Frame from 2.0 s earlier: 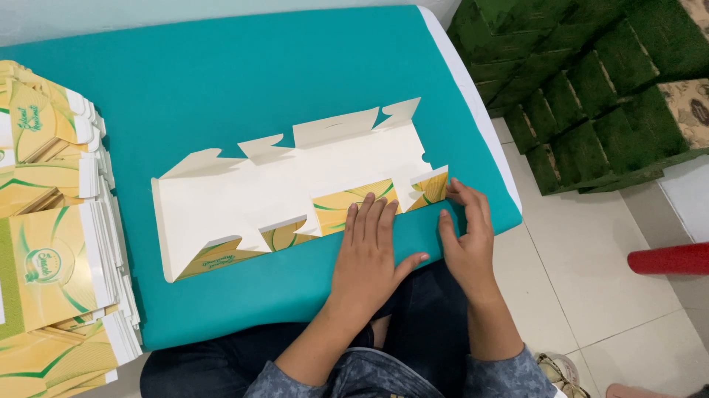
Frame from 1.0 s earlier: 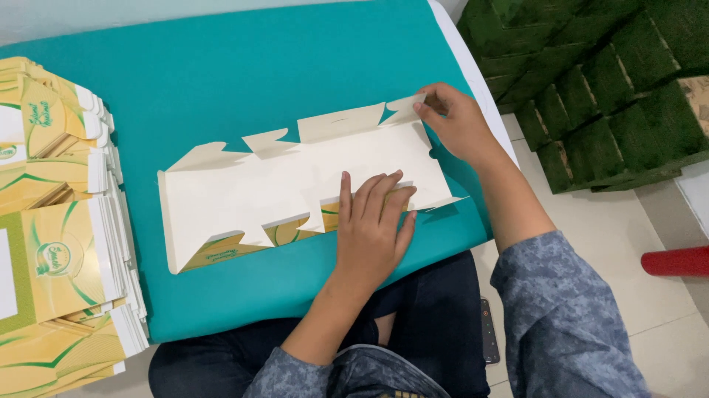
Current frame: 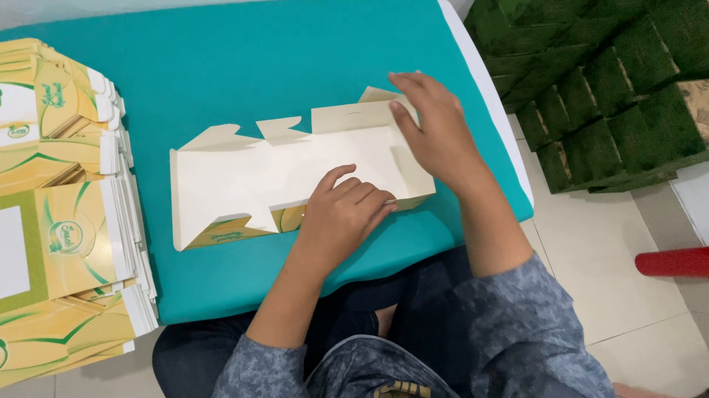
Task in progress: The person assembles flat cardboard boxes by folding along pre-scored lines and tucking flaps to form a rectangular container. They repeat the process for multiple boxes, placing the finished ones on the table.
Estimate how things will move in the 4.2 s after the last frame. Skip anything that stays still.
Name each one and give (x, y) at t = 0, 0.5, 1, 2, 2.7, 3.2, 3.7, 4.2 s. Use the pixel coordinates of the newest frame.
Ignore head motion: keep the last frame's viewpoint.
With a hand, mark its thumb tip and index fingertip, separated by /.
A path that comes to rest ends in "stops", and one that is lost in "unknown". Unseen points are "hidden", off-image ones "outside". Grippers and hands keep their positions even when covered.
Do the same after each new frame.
yellow and white snack box: (301, 172) (308, 171) (305, 171) (299, 172) (295, 172) (302, 165) (304, 164) (301, 145)
left hand: (393, 202)/(387, 200) (381, 204)/(388, 196) (379, 204)/(384, 193) (280, 233)/(267, 219) (319, 220)/(321, 221) (335, 213)/(343, 211) (336, 215)/(345, 213) (303, 210)/(304, 196)
right hand: (395, 109)/(387, 82) (418, 196)/(413, 188) (410, 199)/(397, 190) (401, 199)/(381, 190) (386, 203)/(368, 201) (385, 203)/(367, 201) (412, 190)/(389, 174) (408, 167)/(406, 140)

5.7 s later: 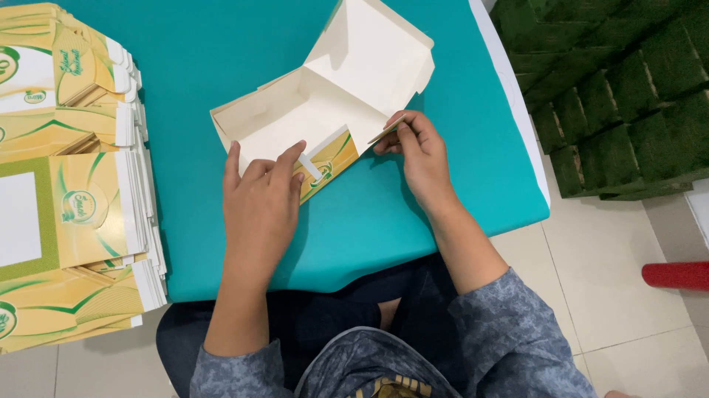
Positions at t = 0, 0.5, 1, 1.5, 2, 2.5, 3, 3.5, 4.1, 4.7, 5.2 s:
yellow and white snack box: (327, 99) (343, 100) (349, 105) (351, 106) (344, 108) (344, 107) (344, 105) (331, 102) (300, 124) (312, 134) (320, 146)
left hand: (297, 174)/(301, 146) (314, 174)/(325, 151) (317, 174)/(324, 157) (320, 175)/(309, 174) (303, 168)/(294, 176) (317, 171)/(300, 179) (332, 176)/(312, 169) (307, 164)/(273, 140) (202, 57)/(227, 57) (255, 118)/(217, 63) (262, 135)/(228, 79)
right hand: (400, 126)/(384, 124) (370, 144)/(366, 139) (352, 153)/(348, 149) (349, 161)/(333, 156) (348, 163)/(332, 157) (348, 164)/(332, 160) (348, 164)/(332, 163) (361, 158)/(347, 161) (398, 75)/(379, 76) (379, 89)/(369, 61) (384, 130)/(383, 92)

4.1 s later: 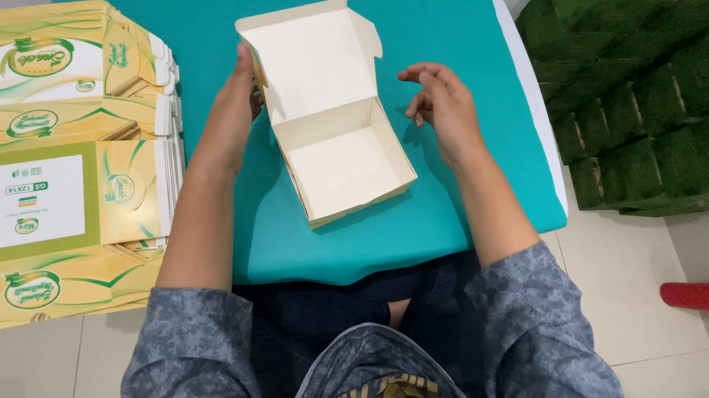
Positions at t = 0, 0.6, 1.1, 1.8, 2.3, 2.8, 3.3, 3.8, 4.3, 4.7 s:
yellow and white snack box: (327, 119) (339, 129) (345, 141) (341, 147) (340, 153) stops
left hand: (244, 52)/(262, 54) (288, 111)/(256, 58) (292, 127)/(265, 74) (284, 129)/(264, 78) (284, 142)/(264, 87) (280, 140)/(262, 89) (280, 152)/(267, 105) (272, 183)/(276, 134) (283, 203)/(273, 178) (287, 203)/(287, 196)
right hand: (423, 76)/(404, 77) (405, 89)/(396, 62) (407, 128)/(408, 92) (399, 141)/(403, 109) (400, 146)/(400, 110) (398, 146)/(398, 108) (399, 150)/(396, 111) (398, 169)/(393, 131) (399, 193)/(394, 162) (395, 190)/(387, 182)

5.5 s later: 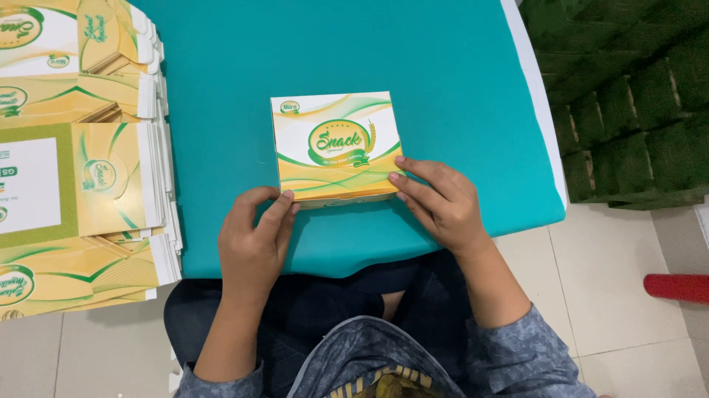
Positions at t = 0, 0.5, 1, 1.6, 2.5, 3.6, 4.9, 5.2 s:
yellow and white snack box: (337, 148) (335, 145) (339, 149) (354, 148) outside stops
flat yellow snack box blank: (58, 126) (58, 126) (58, 126) (58, 126) (58, 126) (58, 126) (8, 155) outside
left hand: (292, 202)/(291, 193) (292, 202)/(295, 193) (286, 200)/(298, 189) (291, 202)/(305, 193) (375, 222)/(368, 177) (161, 276)/(106, 221) outside outside
right hand: (397, 188)/(389, 177) (406, 182)/(399, 172) (401, 184)/(399, 181) (398, 188)/(387, 177) (475, 29)/(470, 1) (336, 199)/(317, 168) (307, 201)/(283, 183) (304, 201)/(282, 182)

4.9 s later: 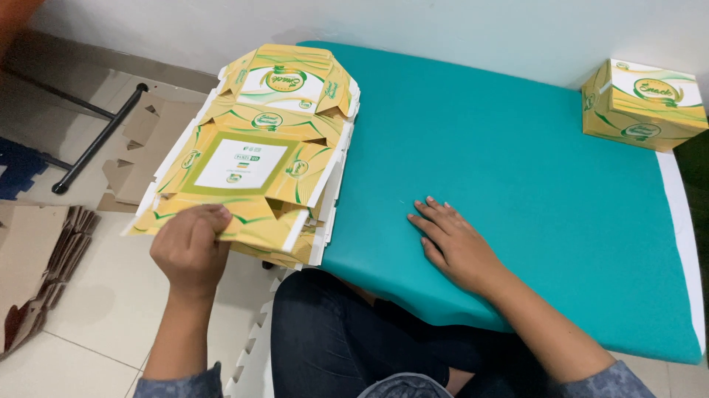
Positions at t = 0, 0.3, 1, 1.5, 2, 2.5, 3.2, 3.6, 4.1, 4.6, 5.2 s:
flat yellow snack box blank: (253, 146) (280, 97) (461, 182) (468, 188) (471, 178) (468, 187) (471, 191) (471, 192) (470, 191) (476, 199) (479, 219)
left hand: (224, 205)/(229, 218) (243, 148)/(259, 125) (438, 261)/(458, 281) (408, 273)/(412, 228) (414, 212)/(397, 213) (413, 226)/(403, 194) (468, 314)/(466, 256) (466, 314)/(467, 258) (461, 314)/(467, 261) (410, 256)/(397, 207) (417, 245)/(406, 231)
right hand: (423, 240)/(408, 219) (421, 239)/(407, 219) (550, 243)/(566, 208) (519, 304)/(519, 256) (543, 240)/(543, 249) (526, 243)/(545, 246) (470, 285)/(476, 257) (496, 291)/(508, 267) (493, 289)/(517, 248) (512, 286)/(524, 276) (582, 292)/(610, 260)

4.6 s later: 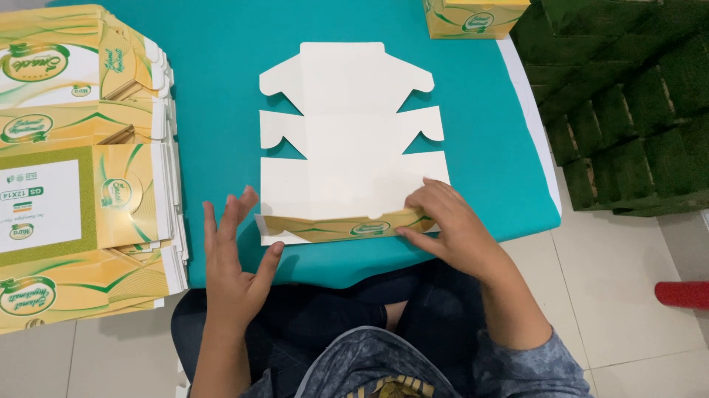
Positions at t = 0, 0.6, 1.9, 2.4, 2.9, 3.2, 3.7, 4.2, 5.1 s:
flat yellow snack box blank: (352, 144) (367, 163) (361, 159) (364, 156) (359, 151) (364, 154) (368, 156) (363, 166) (353, 143)
left hand: (281, 245)/(237, 198) (294, 224)/(276, 213) (371, 283)/(347, 210) (350, 248)/(308, 193) (304, 218)/(263, 166) (279, 220)/(256, 168) (291, 211)/(254, 171) (298, 220)/(278, 183) (338, 218)/(344, 203)
right hand: (400, 230)/(408, 215) (452, 223)/(467, 181) (404, 231)/(395, 205) (429, 215)/(455, 173) (435, 205)/(465, 152) (454, 201)/(477, 163) (446, 183)/(474, 151) (438, 200)/(472, 155) (353, 242)/(345, 213)

